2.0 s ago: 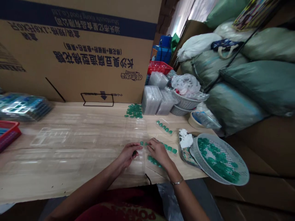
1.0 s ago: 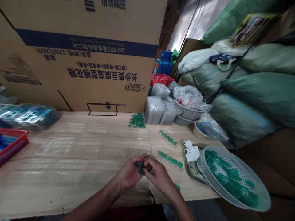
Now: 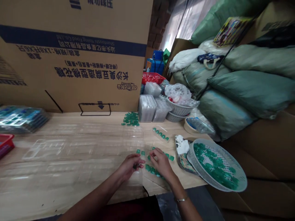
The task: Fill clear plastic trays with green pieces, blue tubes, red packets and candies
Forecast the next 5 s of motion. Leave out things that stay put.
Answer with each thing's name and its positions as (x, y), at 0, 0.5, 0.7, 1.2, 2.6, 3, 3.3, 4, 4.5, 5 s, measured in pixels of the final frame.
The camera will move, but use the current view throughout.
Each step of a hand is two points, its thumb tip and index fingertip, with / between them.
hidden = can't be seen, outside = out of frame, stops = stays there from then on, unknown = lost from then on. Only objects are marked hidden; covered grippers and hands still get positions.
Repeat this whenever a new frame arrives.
handful of green pieces: (136, 166) (135, 167) (136, 167) (135, 176) (139, 164) (140, 168) (141, 170) hidden hidden (134, 168)
small green piece: (149, 157) (151, 159) (146, 166) (144, 170) (149, 155) stops
small green piece: hidden hidden hidden hidden hidden hidden hidden (147, 168) (154, 158) (152, 157)
left hand: (143, 158)/(142, 156) (141, 160)/(141, 157) (145, 169)/(147, 164) (145, 167)/(145, 167) (137, 149)/(144, 154) (145, 160)/(147, 158) (146, 160)/(149, 160) (148, 169)/(145, 166) (146, 163)/(143, 158) (141, 154)/(142, 156)
right hand: (153, 156)/(151, 157) (154, 161)/(151, 166) (148, 167)/(148, 170) (145, 170)/(147, 174) (145, 164)/(141, 161) (145, 169)/(142, 165) (145, 173)/(141, 170) (148, 171)/(146, 168) (154, 162)/(150, 159) (155, 158)/(150, 155)

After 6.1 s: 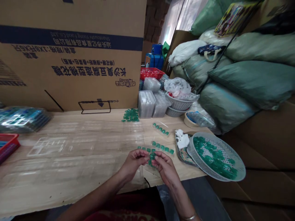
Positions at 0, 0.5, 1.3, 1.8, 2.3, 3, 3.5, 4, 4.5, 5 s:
clear plastic tray with green pieces: (148, 150) (148, 150) (148, 150) (148, 150) (148, 150) (148, 150) (149, 152) (152, 146) (162, 139) (164, 138)
small green piece: (152, 157) (147, 158) (148, 155) (146, 165) (146, 172) (159, 154) hidden hidden hidden hidden
left hand: (150, 159)/(148, 155) (150, 157)/(146, 151) (150, 154)/(148, 152) (149, 165)/(149, 163) (147, 175)/(147, 170) (147, 161)/(146, 159) (139, 154)/(140, 153) (137, 146)/(141, 143) (146, 137)/(149, 133) (119, 178)/(120, 165)
right hand: (154, 156)/(154, 154) (150, 161)/(148, 158) (198, 153)/(195, 149) (150, 166)/(148, 171) (148, 170)/(149, 176) (161, 157)/(160, 157) (161, 154)/(158, 153) (166, 149)/(164, 148) (174, 148)/(172, 146) (149, 163)/(148, 156)

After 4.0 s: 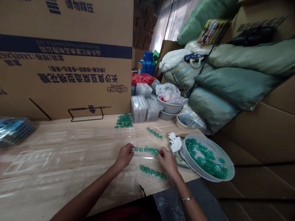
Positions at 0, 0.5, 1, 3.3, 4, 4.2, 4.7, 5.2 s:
red basket of blue tubes: outside outside outside (54, 174) (115, 175) (116, 170) stops
clear plastic tray with green pieces: (146, 152) (156, 144) stops
left hand: (131, 153)/(135, 149) (140, 143)/(143, 138) (112, 191)/(113, 176) outside (93, 168)/(96, 168) (118, 163)/(120, 164) (123, 130)/(126, 129) (129, 129)/(132, 128)
right hand: (160, 155)/(158, 153) (168, 152)/(166, 151) (144, 171)/(143, 163) (126, 161)/(124, 152) (145, 161)/(142, 162) (127, 170)/(123, 173) (123, 175)/(121, 176) (165, 140)/(163, 138)

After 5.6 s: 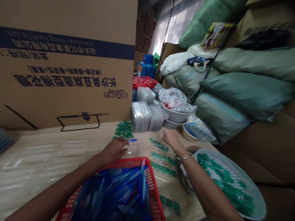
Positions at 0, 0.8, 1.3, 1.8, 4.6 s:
blue tube: hidden hidden (93, 141) (101, 142) (100, 145)
left hand: (125, 148)/(129, 146) (105, 186)/(104, 188) (91, 137)/(88, 135) (96, 143)/(96, 139) (58, 155)/(63, 150)
right hand: (166, 136)/(166, 136) (122, 170)/(122, 173) (128, 182)/(122, 180) (127, 179)/(123, 178) (114, 194)/(116, 198)

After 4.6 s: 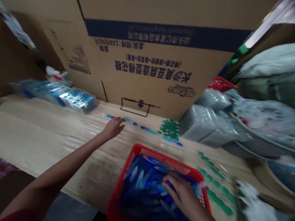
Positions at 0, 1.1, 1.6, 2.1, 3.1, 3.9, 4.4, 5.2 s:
red basket of blue tubes: (159, 187) (159, 187) (159, 187) (159, 187) (159, 187) (159, 187) (159, 187) (163, 199)
blue tube: hidden (157, 213) (94, 131) (94, 127) stops
blue tube: hidden hidden hidden hidden (127, 138) (117, 136) (113, 140) (114, 141)
left hand: (123, 126)/(125, 123) (161, 210)/(154, 201) (89, 123)/(89, 124) (101, 126)/(101, 122) (119, 143)/(125, 141) (112, 136)/(114, 135) (104, 138)/(107, 139) (128, 165)/(131, 147)

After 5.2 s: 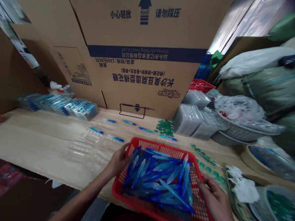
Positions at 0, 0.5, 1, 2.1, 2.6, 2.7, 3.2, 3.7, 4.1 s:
red basket of blue tubes: (159, 178) (129, 130) (130, 127) stops
blue tube: hidden hidden hidden hidden (132, 141) (138, 153) (142, 147) (145, 148) (143, 146)
blue tube: hidden hidden hidden hidden (146, 119) (160, 126) (177, 169) (163, 173) (164, 173)
left hand: (129, 157)/(131, 143) (110, 122)/(110, 117) (126, 131)/(128, 132) (127, 132)/(130, 130) (130, 142)/(137, 138) (136, 155)/(144, 152) (145, 153)/(149, 151) stops
right hand: (195, 176)/(194, 172) (149, 125)/(149, 125) (136, 135)/(133, 133) (150, 133)/(147, 135) (146, 123)/(144, 121) (159, 127)/(157, 124) (178, 175)/(173, 168) (164, 176)/(160, 171) (161, 159)/(157, 160)

